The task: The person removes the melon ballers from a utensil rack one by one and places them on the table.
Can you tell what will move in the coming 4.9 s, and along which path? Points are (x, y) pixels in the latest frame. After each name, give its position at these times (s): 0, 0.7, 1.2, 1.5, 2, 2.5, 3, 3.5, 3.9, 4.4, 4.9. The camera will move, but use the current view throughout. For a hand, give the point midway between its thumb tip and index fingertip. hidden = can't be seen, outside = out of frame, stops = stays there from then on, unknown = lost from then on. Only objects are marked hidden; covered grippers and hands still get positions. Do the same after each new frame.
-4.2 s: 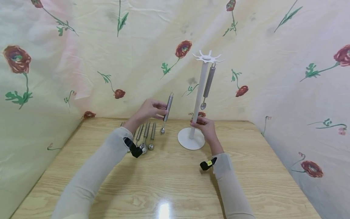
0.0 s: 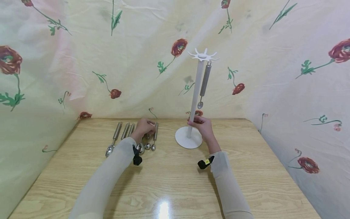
small steel melon baller: (205, 85) (205, 85) (205, 85) (205, 85) (199, 85) (199, 85) (200, 85) (198, 87) (180, 101) (166, 122) (162, 131)
left hand: (161, 126) (173, 104) (194, 85) (200, 80) (204, 82) (205, 83) (205, 83) (204, 84) (187, 97) (173, 118) (168, 126)

